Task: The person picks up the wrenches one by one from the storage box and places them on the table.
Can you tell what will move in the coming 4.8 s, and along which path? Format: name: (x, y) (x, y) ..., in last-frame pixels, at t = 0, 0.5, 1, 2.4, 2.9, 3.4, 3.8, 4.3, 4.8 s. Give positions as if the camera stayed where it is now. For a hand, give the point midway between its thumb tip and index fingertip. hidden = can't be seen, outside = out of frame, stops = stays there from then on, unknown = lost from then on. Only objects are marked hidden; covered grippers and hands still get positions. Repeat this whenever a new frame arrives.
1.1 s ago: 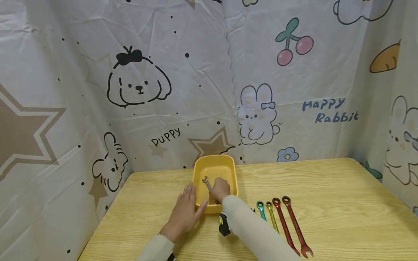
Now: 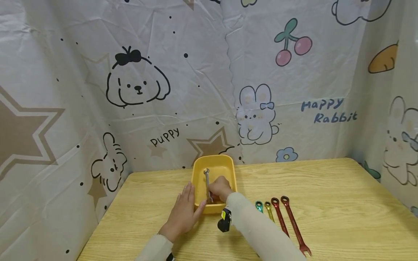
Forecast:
silver open-end wrench: (208, 186) (208, 182) (216, 176) (305, 217) (307, 223) stops
right hand: (210, 188) (208, 182) (215, 177) (301, 217) (304, 223) (303, 224) (307, 224) stops

